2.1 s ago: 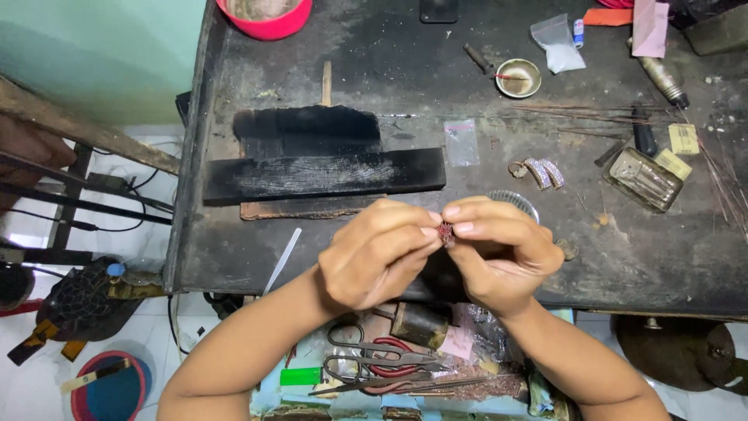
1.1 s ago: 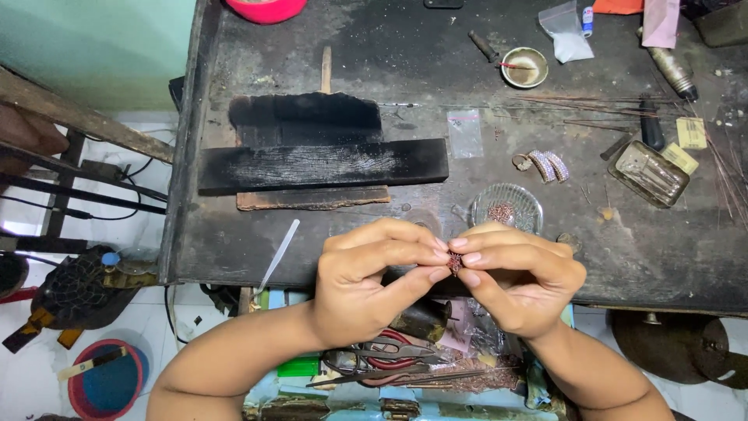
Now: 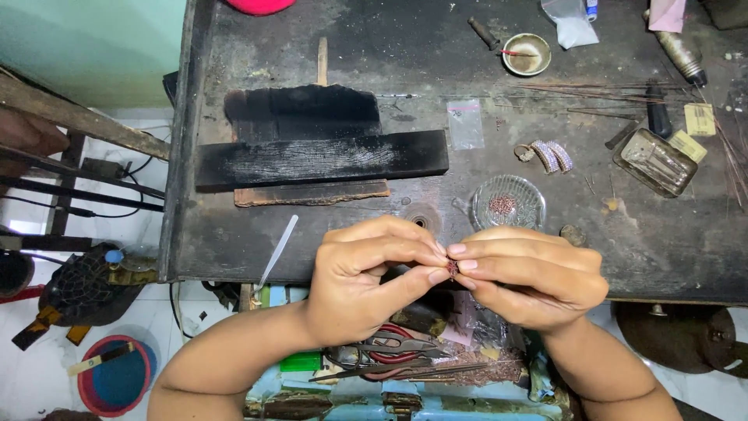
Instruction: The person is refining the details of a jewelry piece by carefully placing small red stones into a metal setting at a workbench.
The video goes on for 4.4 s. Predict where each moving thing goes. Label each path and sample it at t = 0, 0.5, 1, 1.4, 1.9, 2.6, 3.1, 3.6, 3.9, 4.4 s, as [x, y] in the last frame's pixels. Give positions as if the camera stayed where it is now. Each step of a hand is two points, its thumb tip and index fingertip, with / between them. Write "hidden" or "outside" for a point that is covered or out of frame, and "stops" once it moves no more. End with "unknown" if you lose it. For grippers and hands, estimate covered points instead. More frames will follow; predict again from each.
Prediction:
small reddish metal jewelry setting: [452, 268] [453, 268] [449, 266] [449, 267] [449, 265] [449, 248] stops
left hand: [442, 272]/[442, 264] [443, 271]/[443, 263] [439, 273]/[440, 263] [440, 273]/[438, 263] [440, 270]/[438, 260] [438, 263]/[436, 247] stops
right hand: [460, 275]/[466, 262] [468, 284]/[468, 264] [461, 279]/[464, 264] [459, 276]/[463, 264] [459, 273]/[463, 261] [460, 251]/[464, 246] [453, 250]/[459, 245] [454, 249]/[457, 244] [455, 250]/[459, 245] [451, 254]/[456, 250]

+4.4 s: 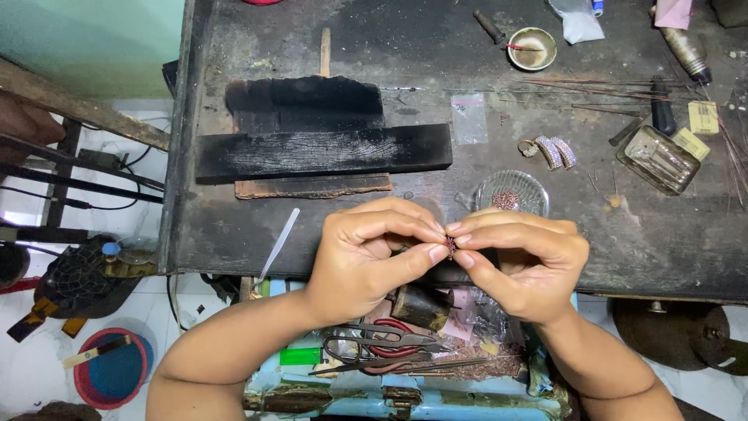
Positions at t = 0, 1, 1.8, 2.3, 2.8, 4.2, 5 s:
left hand: [443, 253]/[439, 243] [445, 255]/[444, 244] [440, 241]/[445, 230] [446, 256]/[443, 245] [447, 253]/[444, 247] [451, 247]/[449, 250] [437, 276]/[450, 264]

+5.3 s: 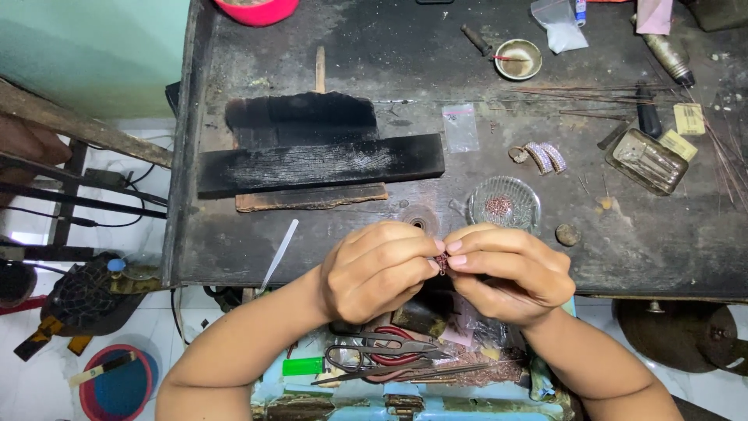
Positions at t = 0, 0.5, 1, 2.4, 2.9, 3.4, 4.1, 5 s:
small reddish metal jewelry setting: [441, 262] [440, 262] [440, 261] [441, 249] [444, 246] [443, 249] [420, 177] [431, 186]
left hand: [427, 283]/[436, 268] [428, 274]/[435, 268] [431, 273]/[436, 267] [431, 241]/[436, 239] [433, 248]/[437, 235] [433, 251]/[436, 238] [413, 188]/[415, 173] [426, 194]/[432, 173]
right hand: [444, 265]/[455, 264] [443, 266]/[453, 266] [443, 265]/[453, 267] [444, 254]/[455, 258] [441, 244]/[455, 245] [438, 246]/[455, 246] [598, 183]/[610, 182] [509, 214]/[509, 208]

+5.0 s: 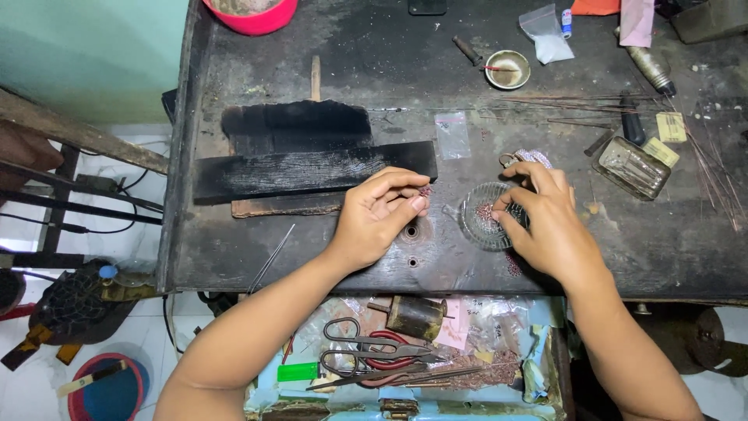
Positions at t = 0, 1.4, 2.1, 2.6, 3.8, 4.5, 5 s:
right hand: [500, 219]/[500, 213] [493, 219]/[500, 219] [520, 191]/[523, 191] [457, 201]/[455, 201] [451, 250]/[464, 230] [450, 262]/[463, 238] [444, 264]/[446, 245]

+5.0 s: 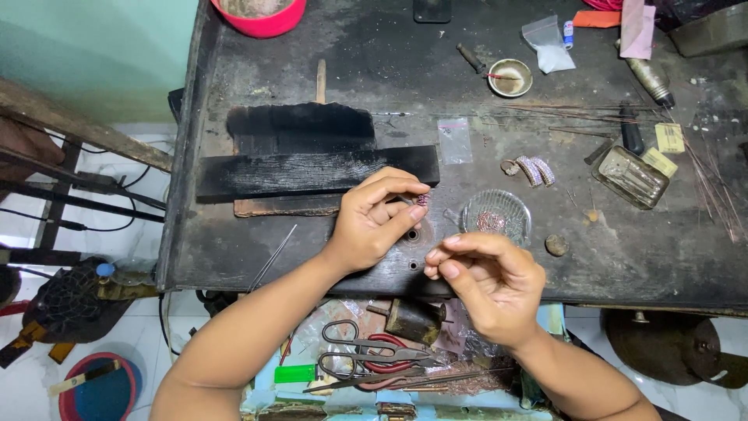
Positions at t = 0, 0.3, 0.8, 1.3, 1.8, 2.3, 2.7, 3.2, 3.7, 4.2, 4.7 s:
small reddish metal jewelry setting: [422, 200] [421, 201] [422, 202] [423, 203] [423, 205] [426, 227] [429, 228] [431, 230] [432, 230] [432, 235] [433, 236]
tiny red stone: [436, 275] [434, 274] [438, 277] [438, 276] [436, 268] [441, 248] [438, 237] [437, 235] hidden hidden hidden
left hand: [421, 210]/[426, 190] [421, 210]/[426, 190] [421, 212]/[427, 194] [422, 212]/[428, 196] [422, 214]/[426, 194] [426, 234]/[428, 213] [425, 238]/[426, 215] [428, 238]/[429, 217] [428, 239]/[429, 221] [433, 242]/[432, 228] [431, 242]/[433, 231]
right hand: [444, 265]/[446, 246] [433, 267]/[436, 263] [445, 271]/[450, 266] [445, 268]/[456, 248] [437, 260]/[444, 258] [446, 240]/[447, 238] [448, 236]/[448, 234] [448, 239]/[455, 234] [445, 234]/[448, 227] [443, 237]/[447, 236] [445, 235]/[445, 236]

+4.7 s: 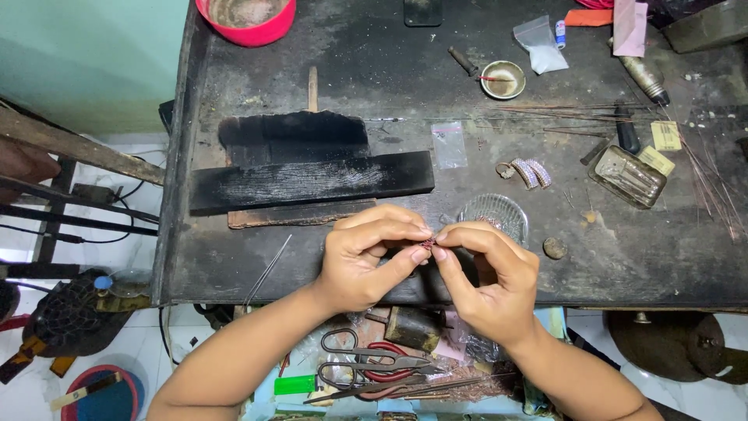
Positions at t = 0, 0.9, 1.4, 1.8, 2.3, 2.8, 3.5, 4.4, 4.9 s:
left hand: [426, 250]/[427, 239] [428, 248]/[425, 231] [425, 247]/[424, 229] [426, 244]/[425, 228] [428, 239]/[427, 230] [430, 240]/[429, 230] [430, 241]/[426, 232] [429, 241]/[426, 232] [424, 236]/[426, 224]
right hand: [440, 243]/[439, 244] [443, 248]/[479, 237] [445, 246]/[484, 240] [446, 243]/[481, 239] [444, 238]/[478, 238] [442, 236]/[477, 240] [436, 243]/[477, 246] [436, 245]/[478, 250] [440, 236]/[477, 237]

